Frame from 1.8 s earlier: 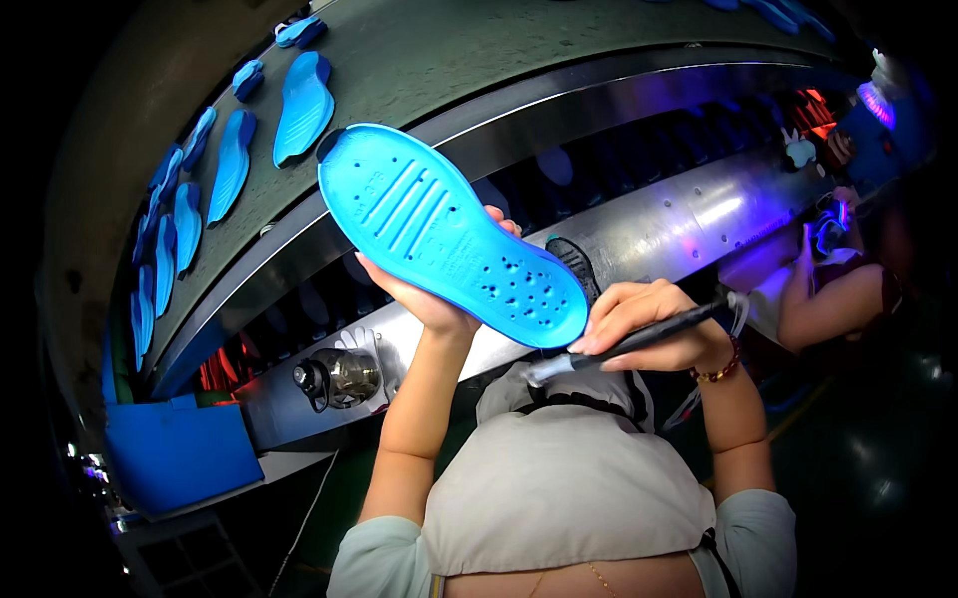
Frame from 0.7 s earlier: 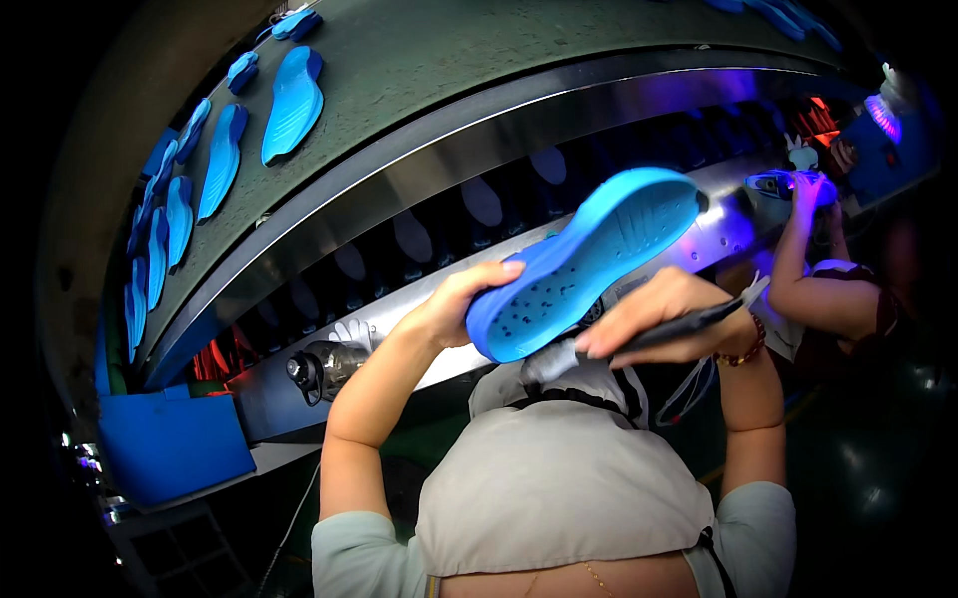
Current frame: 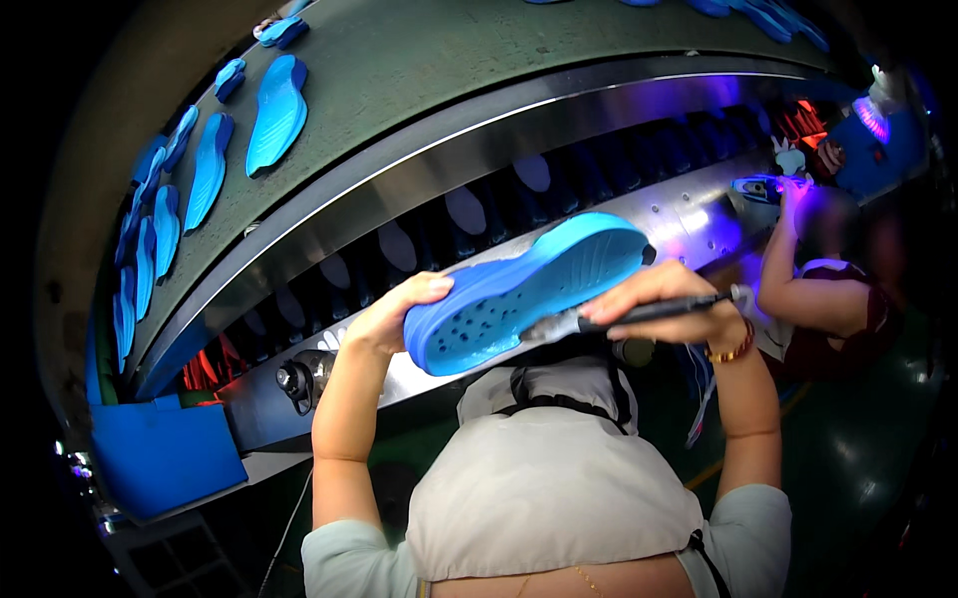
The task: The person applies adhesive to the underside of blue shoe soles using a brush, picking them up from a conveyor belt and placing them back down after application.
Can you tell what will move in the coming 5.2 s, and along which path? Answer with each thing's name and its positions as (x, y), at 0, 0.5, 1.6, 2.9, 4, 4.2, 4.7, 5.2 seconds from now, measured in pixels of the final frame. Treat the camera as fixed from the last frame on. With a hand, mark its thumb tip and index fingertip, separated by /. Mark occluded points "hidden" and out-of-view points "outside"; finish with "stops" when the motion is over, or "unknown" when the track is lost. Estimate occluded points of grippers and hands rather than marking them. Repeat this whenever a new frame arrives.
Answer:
blue shoe sole: (527, 293) (513, 283) (497, 196) (587, 302) (397, 65) (384, 57) stops
blue shoe sole: hidden hidden hidden hidden outside outside (550, 15) (517, 126)
black-handled glue brush: (626, 315) (587, 332) (591, 343) (662, 327) (656, 269) (676, 269) (681, 312) (697, 236)
left hand: (429, 270)/(473, 282) (439, 245)/(530, 235) (437, 242)/(489, 202) (554, 274)/(563, 281) (346, 118)/(399, 83) (417, 61)/(472, 59) (536, 23)/(514, 19) (463, 226)/(468, 192)
right hand: (618, 338)/(601, 320) (563, 333)/(557, 316) (583, 334)/(571, 313) (650, 346)/(630, 339) (676, 258)/(654, 254) (677, 270)/(665, 254) (679, 313)/(675, 299) (704, 240)/(694, 223)

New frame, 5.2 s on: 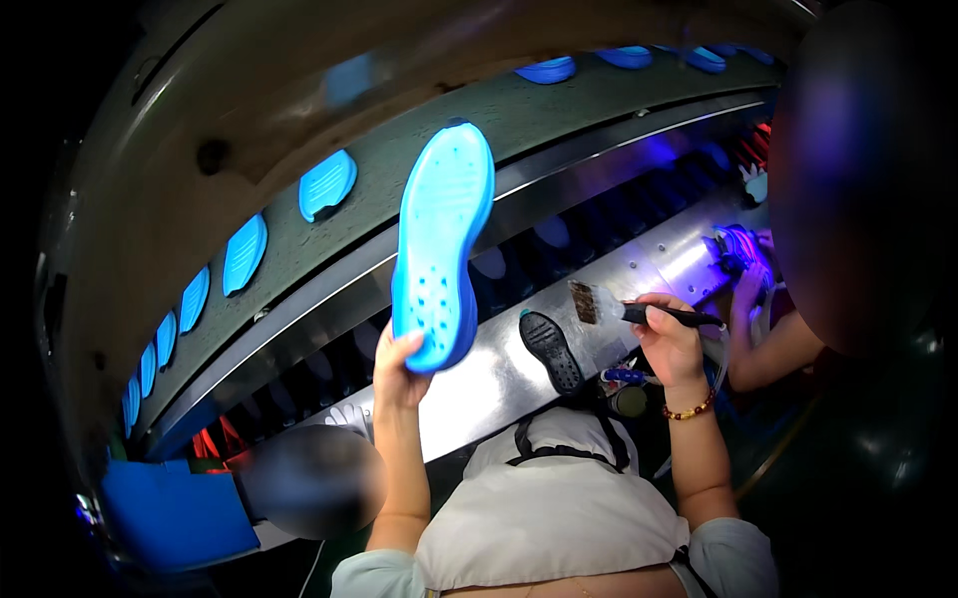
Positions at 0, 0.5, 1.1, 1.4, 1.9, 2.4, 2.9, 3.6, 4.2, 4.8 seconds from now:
blue shoe sole: (440, 247) (502, 351) (481, 356) (497, 350) (452, 326) (443, 303) (551, 318) (538, 365) (503, 345) (480, 329)
black-handled glue brush: (644, 312) (561, 288) (572, 385) (562, 377) (579, 377) (576, 355) (597, 406) (624, 358) (579, 382) (605, 363)
left hand: (415, 336)/(423, 297) (433, 347)/(532, 326) (421, 351)/(499, 327) (428, 342)/(496, 310) (381, 340)/(470, 286) (375, 326)/(461, 267) (491, 336)/(524, 319) (459, 348)/(489, 352) (429, 320)/(502, 293) (386, 319)/(465, 269)
right hand: (652, 315)/(640, 299) (557, 288)/(544, 275) (553, 400)/(542, 389) (540, 385)/(526, 368) (564, 394)/(548, 379) (573, 364)/(560, 347) (581, 424)/(562, 414) (614, 388)/(602, 379) (564, 383)/(557, 374) (592, 390)/(581, 375)

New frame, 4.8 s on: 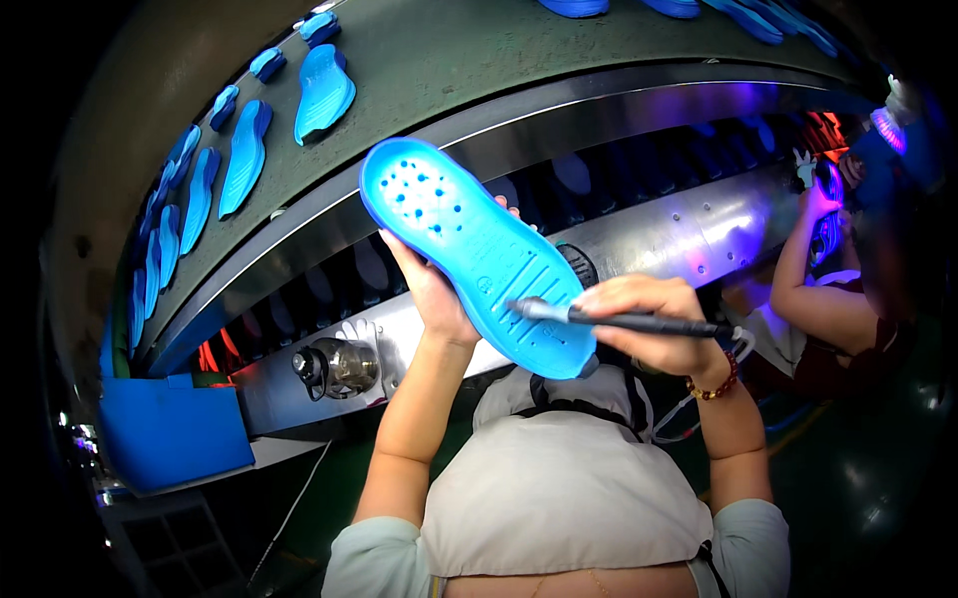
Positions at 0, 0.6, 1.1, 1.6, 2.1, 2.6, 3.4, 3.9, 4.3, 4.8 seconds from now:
blue shoe sole: (479, 257) (499, 184) (529, 164) (608, 272) (599, 297) (600, 255) (593, 241) (477, 28) stops
blue shoe sole: (575, 6) (575, 6) (575, 6) (575, 6) (575, 6) (575, 6) (575, 6) (575, 6) (583, 13) (580, 97)
black-handled glue brush: (617, 320) (608, 331) (630, 310) (648, 362) (678, 326) (644, 301) (652, 327) (702, 273) (710, 302) (709, 284)
left hand: (381, 236)/(476, 189) (435, 236)/(492, 193) (452, 210)/(503, 182) (542, 234)/(569, 251) (560, 265)/(569, 276) (527, 241)/(567, 250) (516, 239)/(551, 242) (463, 64)/(509, 65) (591, 16)/(567, 0) (507, 161)/(489, 144)
right hand: (597, 349)/(588, 328) (589, 335)/(578, 312) (604, 334)/(594, 314) (628, 364)/(612, 358) (668, 334)/(651, 324) (637, 305)/(619, 294) (657, 306)/(638, 303) (717, 267)/(699, 258) (708, 306)/(708, 285) (699, 281)/(707, 267)

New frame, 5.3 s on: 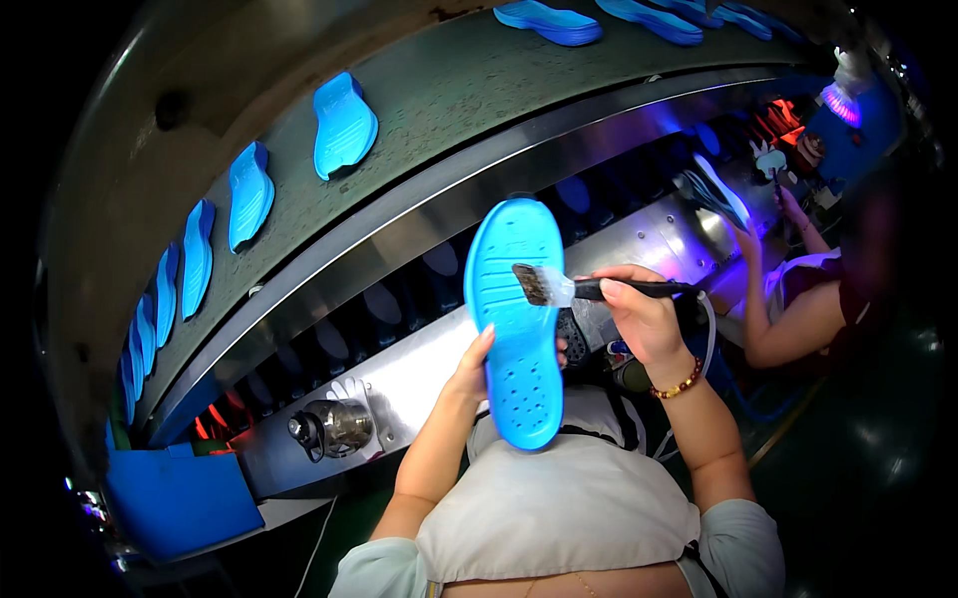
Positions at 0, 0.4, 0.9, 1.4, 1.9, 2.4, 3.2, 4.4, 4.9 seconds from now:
blue shoe sole: (518, 321) (543, 317) (532, 326) (511, 300) (461, 273) (467, 246) (600, 317) (525, 303) (504, 277)
black-handled glue brush: (602, 289) (576, 253) (602, 294) (613, 350) (610, 347) (615, 320) (651, 354) (645, 401) (631, 348)
left hand: (465, 325)/(547, 316) (478, 306)/(552, 288) (457, 311)/(551, 293) (426, 306)/(522, 263) (376, 307)/(474, 231) (383, 278)/(482, 211) (553, 304)/(574, 311) (450, 275)/(525, 252) (413, 262)/(492, 222)
right hand: (611, 288)/(596, 269) (554, 257)/(549, 246) (585, 317)/(573, 300) (589, 361)/(575, 344) (605, 365)/(593, 346) (613, 331)/(599, 314) (642, 373)/(626, 368) (615, 396)/(608, 386) (621, 363)/(608, 346)

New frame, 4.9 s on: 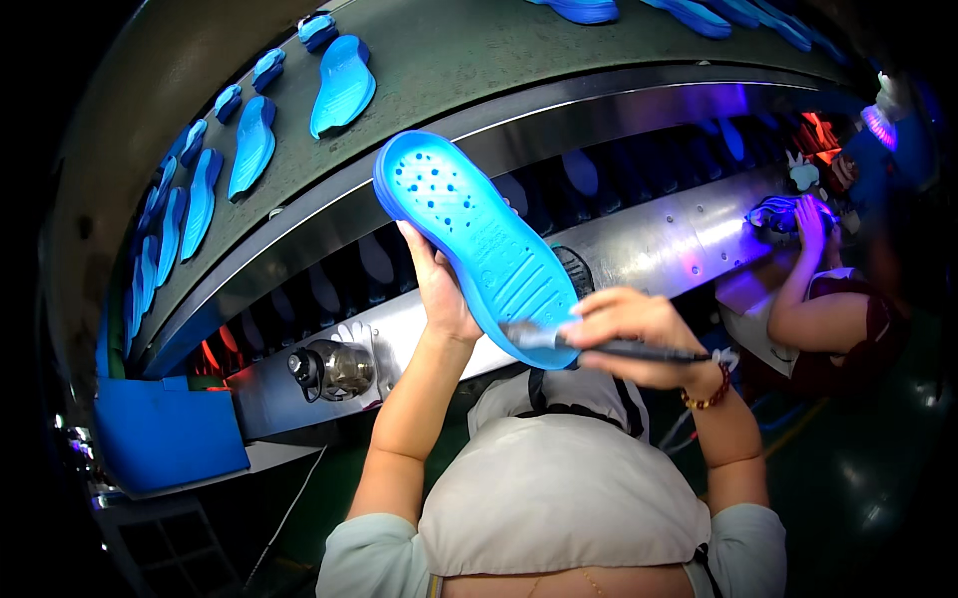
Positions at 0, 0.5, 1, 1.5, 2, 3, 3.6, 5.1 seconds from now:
blue shoe sole: (479, 250) (514, 200) (541, 190) (656, 279) (597, 314) (472, 324) (403, 72) (386, 52)
blue shoe sole: (576, 9) (576, 9) (576, 9) (576, 9) (576, 9) (576, 9) (576, 9) (550, 214)
black-handled glue brush: (606, 344) (601, 332) (635, 333) (681, 366) (665, 330) (550, 308) (647, 304) (675, 253)
left hand: (396, 222)/(483, 189) (458, 242)/(508, 210) (474, 240)/(506, 205) (577, 260)/(601, 262) (538, 297)/(555, 298) (441, 316)/(484, 309) (349, 114)/(398, 76) (474, 265)/(555, 248)
right hand: (595, 357)/(582, 338) (586, 331)/(575, 311) (621, 337)/(613, 317) (666, 375)/(652, 368) (663, 345)/(647, 339) (534, 297)/(531, 280) (663, 303)/(652, 292) (681, 258)/(669, 235)

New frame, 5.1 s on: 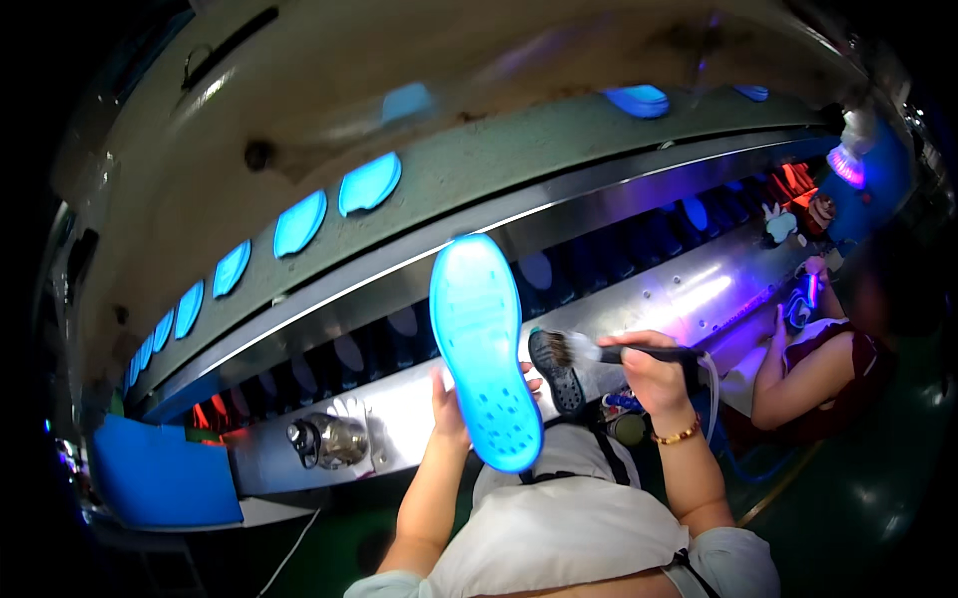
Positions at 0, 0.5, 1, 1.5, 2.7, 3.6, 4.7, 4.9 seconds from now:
blue shoe sole: (484, 351) (515, 377) (498, 390) (469, 378) (439, 314) (513, 403) (461, 386) (449, 375)
black-handled glue brush: (621, 354) (520, 330) (544, 342) (554, 401) (544, 410) (585, 427) (556, 405) (554, 432)
left hand: (439, 372)/(513, 354) (449, 365)/(513, 338) (434, 371)/(521, 355) (400, 382)/(478, 341) (408, 372)/(458, 328) (479, 388)/(503, 397) (394, 366)/(460, 333) (378, 360)/(444, 317)
right hand: (628, 359)/(615, 339) (503, 334)/(497, 322) (527, 348)/(518, 332) (533, 422)/(518, 407) (532, 425)/(518, 410) (578, 441)/(559, 436) (539, 422)/(529, 408) (531, 446)/(515, 435)

